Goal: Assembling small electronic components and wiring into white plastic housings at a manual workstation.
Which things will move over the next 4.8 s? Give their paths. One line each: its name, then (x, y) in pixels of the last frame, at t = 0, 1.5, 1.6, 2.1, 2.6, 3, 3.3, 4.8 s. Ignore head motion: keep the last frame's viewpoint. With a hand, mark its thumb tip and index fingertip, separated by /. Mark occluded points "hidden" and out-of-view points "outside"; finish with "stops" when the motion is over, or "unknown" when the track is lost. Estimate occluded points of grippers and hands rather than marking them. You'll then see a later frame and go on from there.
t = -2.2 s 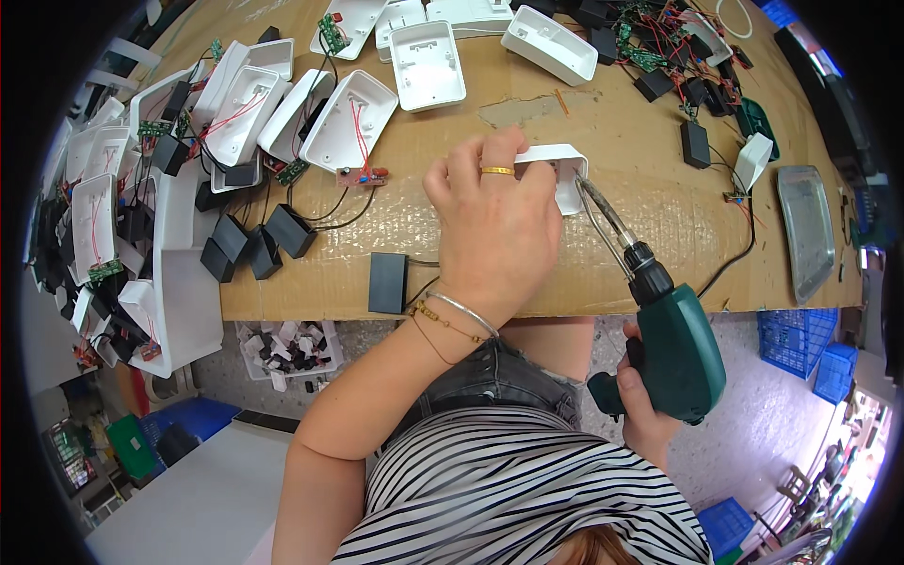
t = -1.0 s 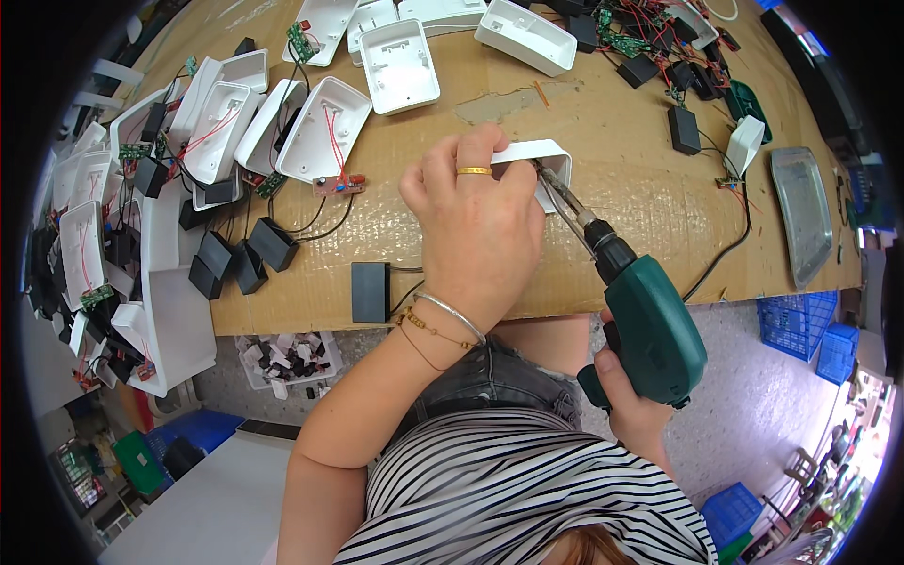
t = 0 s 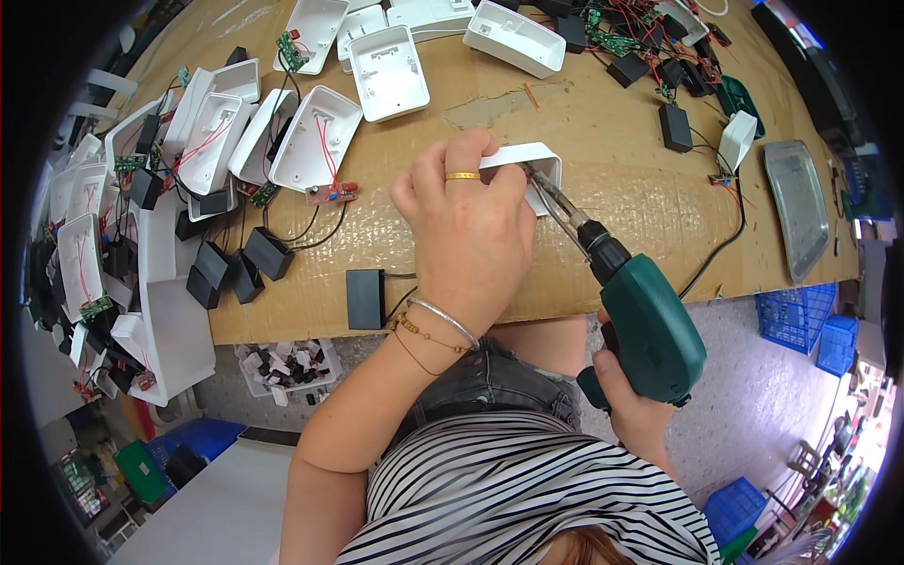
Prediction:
green soldering gun: (651, 319) (706, 280) (713, 262) (625, 268) (694, 242) (743, 249) (742, 254) (848, 343)
white plastic housing: (527, 174) (316, 228) (303, 340) (290, 373) hidden hidden hidden hidden
black module with circuit board and wires: (364, 299) (356, 327) (331, 390) (330, 384) hidden hidden hidden hidden
black module with circuit board and wires: (675, 127) (675, 127) (675, 127) (675, 127) (675, 127) (675, 127) (675, 127) (698, 175)
left hand: (513, 196)/(509, 192) (337, 287)/(282, 197) (313, 387)/(297, 312) (290, 378)/(300, 378) (281, 381)/(284, 379) outside (355, 76)/(292, 29) (686, 183)/(699, 151)
right hand: (597, 362)/(621, 310) (659, 307)/(662, 267) (671, 288)/(673, 255) (575, 311)/(602, 276) (636, 277)/(643, 232) (702, 286)/(693, 235) (712, 291)/(702, 250) (824, 338)/(834, 304)

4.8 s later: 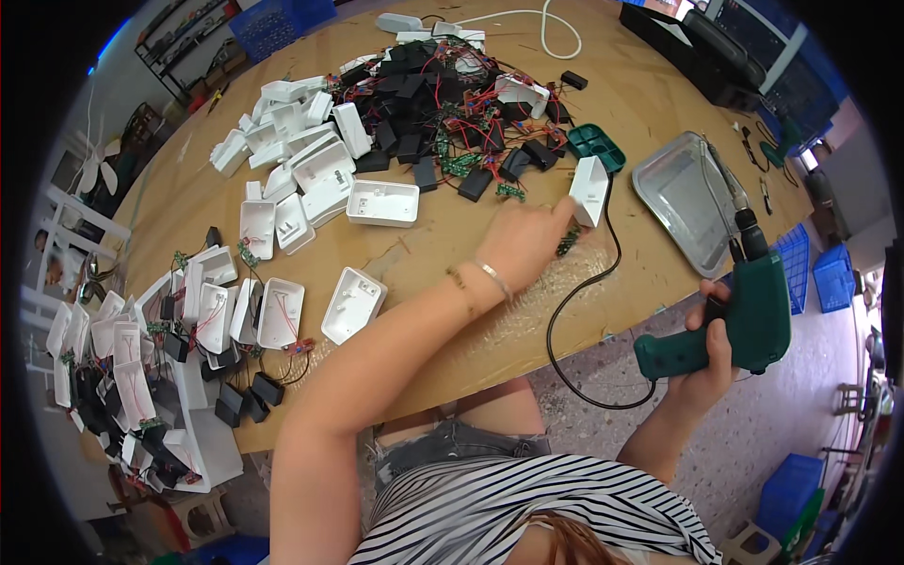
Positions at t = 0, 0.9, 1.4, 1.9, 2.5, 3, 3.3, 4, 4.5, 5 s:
green soldering gun: (757, 311) (616, 315) (553, 321) (566, 324) (569, 336) (537, 379) (529, 372) (543, 372) stops
white plastic housing: (353, 305) (353, 305) (356, 306) (376, 312) (377, 314) (394, 302) (396, 299) (410, 299) stops
black module with circuit board and wires: (565, 240) (391, 416) (352, 409) (320, 401) (307, 398) (339, 399) (342, 401) (350, 401) (343, 401) (341, 401)
left hand: (555, 253)/(557, 221) (397, 348)/(396, 327) (333, 325)/(334, 322) (392, 342)/(384, 337) (371, 332)/(362, 326) (395, 318)/(383, 317) (394, 318)/(382, 316) (407, 324)/(397, 322) stops
right hand: (720, 324)/(729, 284) (581, 357)/(583, 305) (519, 369)/(526, 314) (531, 369)/(539, 317) (537, 378)/(540, 334) (507, 413)/(516, 374) (500, 409)/(505, 382) (508, 410)/(522, 370) stops

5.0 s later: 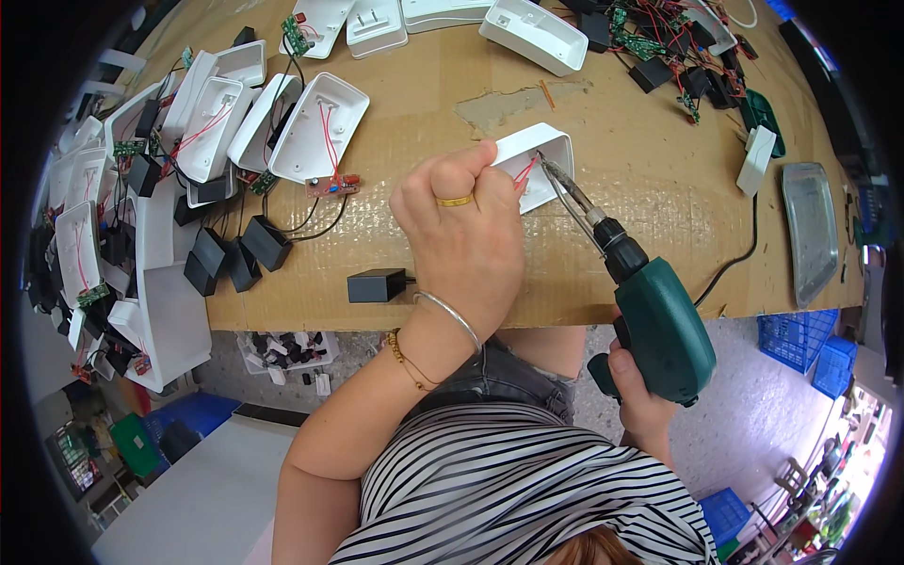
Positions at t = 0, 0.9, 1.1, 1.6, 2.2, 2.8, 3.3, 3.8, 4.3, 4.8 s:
green soldering gun: (662, 322) (666, 314) (676, 308) (683, 303) (685, 302) (693, 319) (695, 324) (690, 318) (683, 307) (685, 304)
right hand: (607, 360)/(629, 309) (613, 354)/(641, 300) (625, 349)/(652, 291) (637, 346)/(661, 286) (637, 347)/(656, 302) (643, 358)/(663, 301) (648, 364)/(667, 305) (644, 360)/(665, 302) (636, 348)/(660, 291) (635, 346)/(661, 286)

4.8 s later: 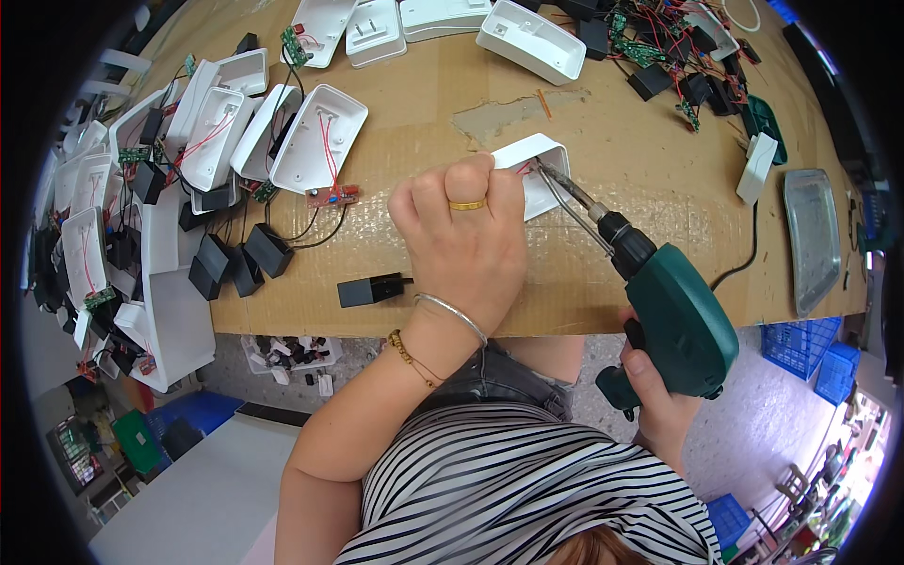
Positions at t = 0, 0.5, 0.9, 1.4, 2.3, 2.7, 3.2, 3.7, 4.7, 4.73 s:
green soldering gun: (678, 315) (675, 311) (677, 312) (674, 309) (679, 309) (676, 314) (709, 345) (709, 343) (704, 282) (706, 282)
white plastic housing: (530, 174) (531, 174) (531, 174) (530, 174) (533, 173) (530, 174) (530, 175) (526, 172) (93, 122) (100, 122)
left hand: (498, 201)/(496, 187) (499, 199)/(497, 186) (501, 199)/(499, 188) (499, 198)/(497, 187) (504, 196)/(500, 186) (502, 198)/(498, 189) (499, 199)/(497, 185) (533, 209)/(507, 172) (117, 124)/(78, 142) (121, 121)/(81, 141)
right hand: (626, 356)/(655, 296) (626, 353)/(647, 300) (624, 355)/(654, 295) (625, 352)/(653, 293) (629, 349)/(648, 302) (628, 353)/(647, 308) (662, 375)/(673, 318) (662, 373)/(677, 321) (668, 322)/(671, 271) (669, 321)/(671, 270)

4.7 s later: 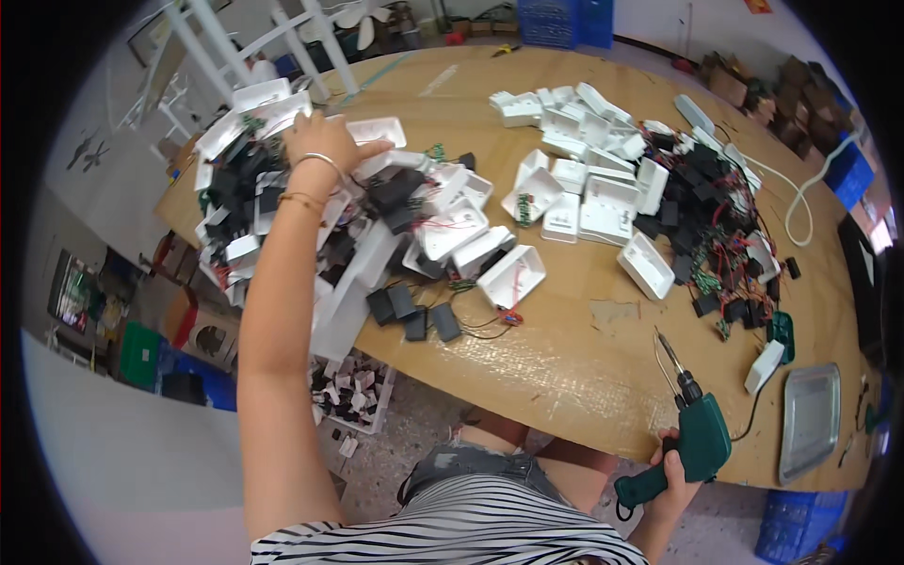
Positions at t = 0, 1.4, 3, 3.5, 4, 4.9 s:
green soldering gun: (702, 435) (700, 421) (723, 436) (728, 437) (731, 434) (687, 431)
white plastic housing: (534, 195) (532, 164) (611, 355) stops
black module with circuit board and wires: hidden hidden (732, 211) (553, 319) (522, 345) (564, 410)
left hand: (381, 148)/(336, 123) (528, 182)/(516, 176) (730, 219)/(720, 213) (601, 255)/(596, 254) (557, 285)/(562, 284) (595, 428)/(585, 420)
right hand: (672, 454)/(682, 428) (675, 442)/(682, 412) (705, 455)/(699, 427) (709, 448)/(703, 422) (714, 442)/(708, 418) (608, 435)/(650, 399)

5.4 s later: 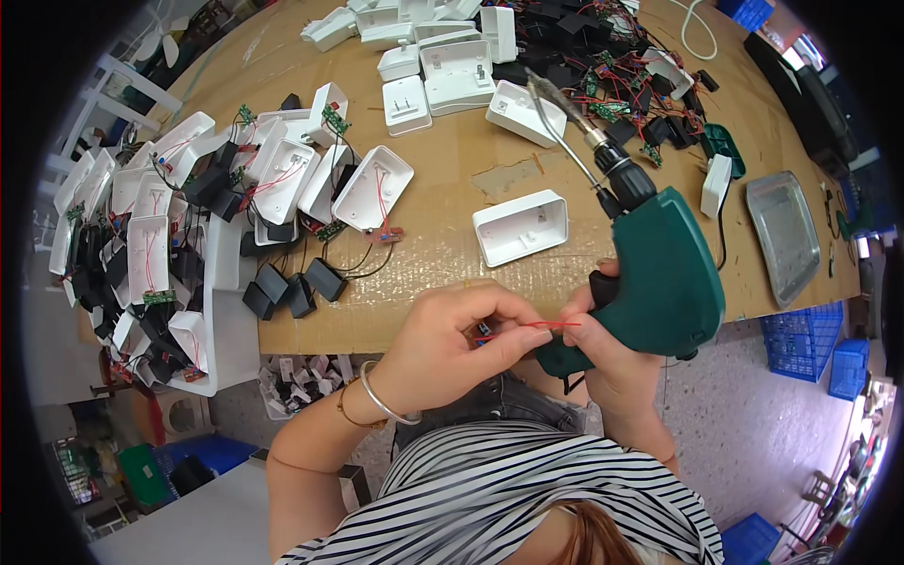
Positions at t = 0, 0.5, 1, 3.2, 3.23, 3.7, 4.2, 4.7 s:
green soldering gun: (664, 271) (695, 309) (653, 341) (654, 330) stops
white plastic housing: (520, 227) (535, 223) (544, 221) stops
black module with circuit board and wires: (484, 332) (421, 323) (430, 318) (430, 322) stops
left hand: (537, 340)/(527, 329) (528, 251)/(517, 243) (526, 240)/(521, 242) (527, 243)/(527, 239) (527, 243)/(527, 238) (529, 246)/(526, 238) (527, 243)/(525, 240) (548, 249)/(535, 225)
right hand: (570, 324)/(599, 260) (642, 340)/(655, 293) (612, 376)/(630, 329) (614, 365)/(624, 336) (615, 365)/(625, 336) (620, 367)/(635, 326) (620, 369)/(638, 325) (617, 371)/(631, 329)

